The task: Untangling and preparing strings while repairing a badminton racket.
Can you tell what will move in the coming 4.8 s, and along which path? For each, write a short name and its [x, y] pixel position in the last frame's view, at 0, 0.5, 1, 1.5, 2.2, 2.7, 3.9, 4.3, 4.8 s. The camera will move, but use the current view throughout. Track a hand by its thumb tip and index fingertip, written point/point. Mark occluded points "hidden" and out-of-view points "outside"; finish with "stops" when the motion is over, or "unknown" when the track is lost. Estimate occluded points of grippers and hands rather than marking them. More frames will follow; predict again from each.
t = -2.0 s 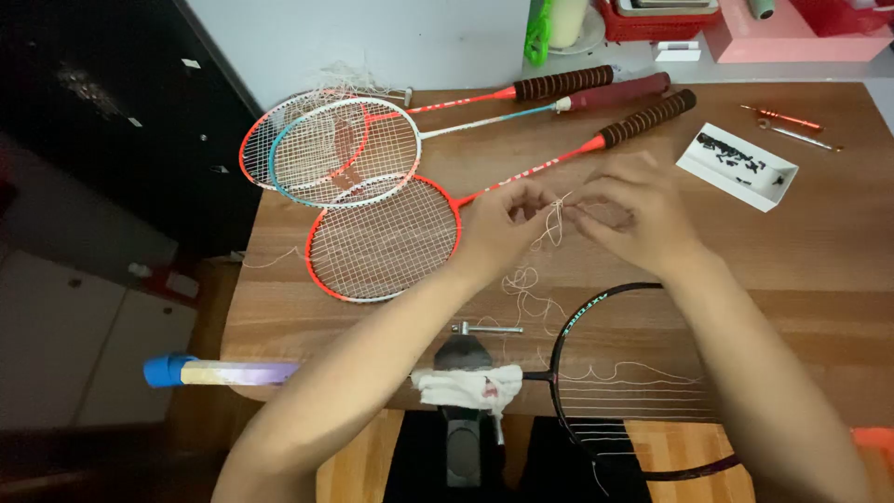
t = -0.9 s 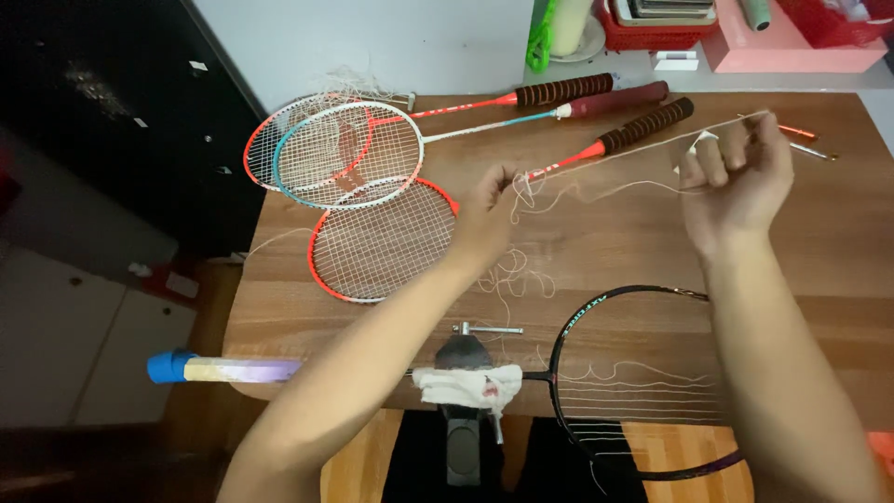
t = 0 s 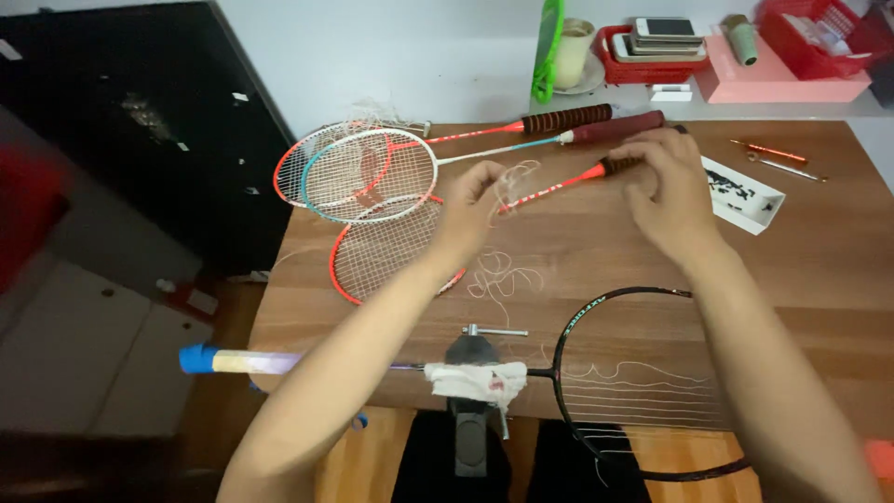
tangled white racket string: [514, 189] [546, 226] [547, 231] [546, 231] [550, 249] [550, 247] [554, 245] [552, 250] [556, 255]
left hand: [507, 184]/[515, 183] [539, 221]/[539, 220] [543, 222]/[547, 226] [543, 223]/[544, 222] [554, 231]/[553, 236] [553, 230]/[546, 229] [548, 227]/[542, 226] [549, 237]/[545, 227] [546, 228]/[543, 225]
right hand: [637, 183]/[615, 154] [554, 219]/[560, 207] [559, 219]/[557, 219] [553, 217]/[572, 223] [566, 236]/[571, 235] [561, 233]/[574, 238] [566, 230]/[562, 220] [561, 232]/[566, 235] [564, 233]/[583, 241]

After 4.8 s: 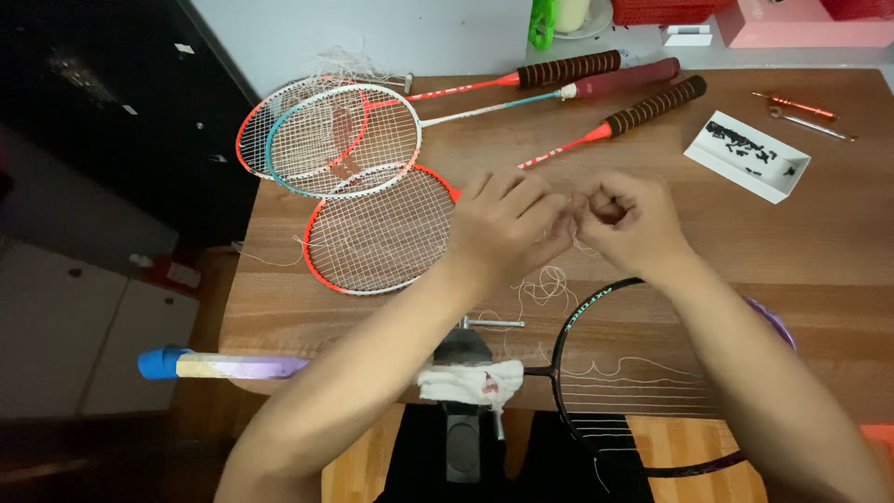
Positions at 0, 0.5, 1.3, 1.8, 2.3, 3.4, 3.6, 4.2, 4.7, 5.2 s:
right hand: [582, 210]/[606, 222] [577, 214]/[577, 209] [580, 225]/[576, 224] [592, 213]/[584, 213] [576, 219]/[579, 217] [586, 210]/[581, 218] [586, 212]/[580, 219] [578, 221]/[582, 207] [587, 214]/[592, 216] [590, 211]/[588, 223]

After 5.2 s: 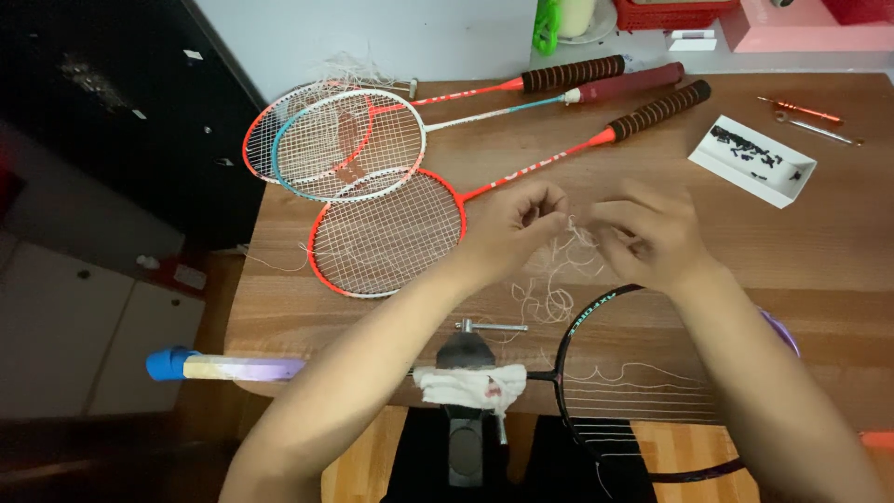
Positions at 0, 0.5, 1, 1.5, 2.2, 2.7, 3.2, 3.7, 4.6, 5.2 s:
tangled white racket string: [573, 249] [569, 252] [572, 253] [579, 250] [576, 250] [576, 250] [565, 243] [567, 239] [571, 231] [572, 227]
left hand: [565, 225]/[567, 224] [571, 228]/[564, 228] [571, 228]/[568, 227] [568, 234]/[563, 233] [572, 226]/[563, 223] [567, 223]/[565, 227] [552, 221]/[543, 222] [560, 225]/[549, 224] [568, 223]/[563, 218] [560, 214]/[560, 212]
right hand: [592, 213]/[591, 224] [593, 212]/[588, 223] [586, 218]/[585, 217] [599, 217]/[591, 201] [585, 223]/[586, 212] [584, 222]/[582, 218] [579, 227]/[585, 218] [573, 227]/[584, 210] [577, 225]/[581, 214] [575, 225]/[574, 206]

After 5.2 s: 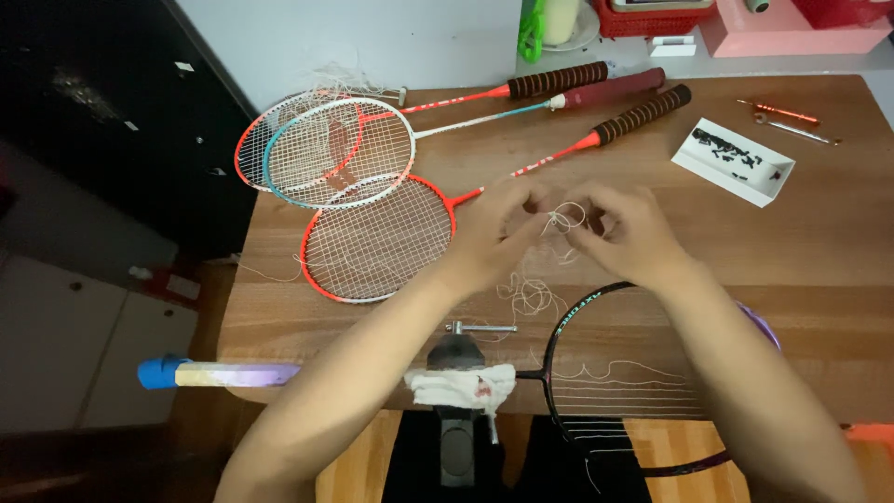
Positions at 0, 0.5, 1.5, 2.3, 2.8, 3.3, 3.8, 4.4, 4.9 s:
tangled white racket string: [559, 229] [561, 232] [556, 224] [562, 224] [562, 227] [563, 234] [575, 235] [599, 208] [574, 197]
left hand: [546, 217]/[547, 215] [545, 230]/[538, 229] [544, 218]/[543, 217] [548, 229]/[549, 223] [548, 221]/[547, 222] [547, 220]/[548, 222] [558, 227]/[554, 226] [529, 209]/[528, 216] [485, 178]/[481, 175]
right hand: [562, 228]/[561, 209] [567, 204]/[579, 212] [566, 208]/[568, 203] [581, 202]/[570, 196] [575, 240]/[559, 200] [571, 231]/[573, 216] [593, 204]/[590, 202] [659, 155]/[649, 164] [636, 180]/[638, 159]

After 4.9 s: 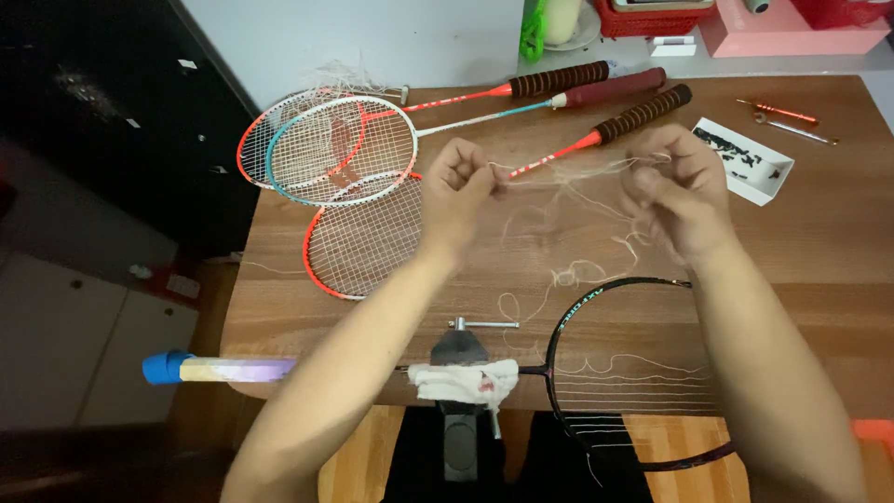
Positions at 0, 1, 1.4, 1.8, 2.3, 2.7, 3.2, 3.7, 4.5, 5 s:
tangled white racket string: [576, 196] [566, 219] [561, 217] [564, 201] [566, 193] [558, 176] [562, 187] [583, 210] [584, 228] [576, 206]
left hand: [488, 176]/[484, 173] [551, 215]/[531, 159] [547, 202]/[522, 191] [531, 187]/[536, 181] [471, 147]/[475, 147] [360, 122]/[372, 132] [544, 228]/[523, 182] [512, 177]/[507, 140] [566, 230]/[556, 225] [528, 217]/[508, 224]
right hand: [637, 178]/[639, 157] [590, 192]/[591, 183] [593, 195]/[593, 187] [592, 195]/[591, 187] [595, 197]/[593, 188] [630, 163]/[629, 170] [703, 130]/[698, 145] [649, 138]/[642, 142] [645, 146]/[636, 145] [692, 119]/[681, 121]

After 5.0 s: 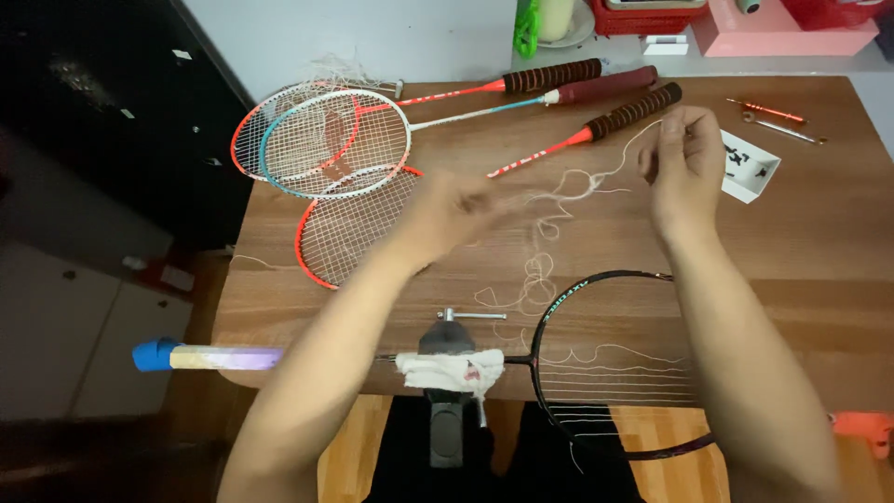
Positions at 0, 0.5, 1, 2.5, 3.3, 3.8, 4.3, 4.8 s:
tangled white racket string: [562, 198] [547, 163] [506, 155] [519, 215] [530, 231] [531, 212] stops
left hand: [514, 209]/[496, 216] [420, 97]/[435, 110] [366, 67]/[376, 86] [522, 232]/[530, 219] [525, 232]/[536, 196] [534, 213]/[531, 170] [538, 218]/[531, 170] [538, 222]/[532, 180]
right hand: [674, 115]/[664, 116] [633, 137]/[629, 142] [598, 153]/[607, 187] [614, 144]/[606, 163] [563, 176]/[569, 174] [541, 211]/[546, 205] [543, 207]/[552, 199] [541, 209]/[554, 202]

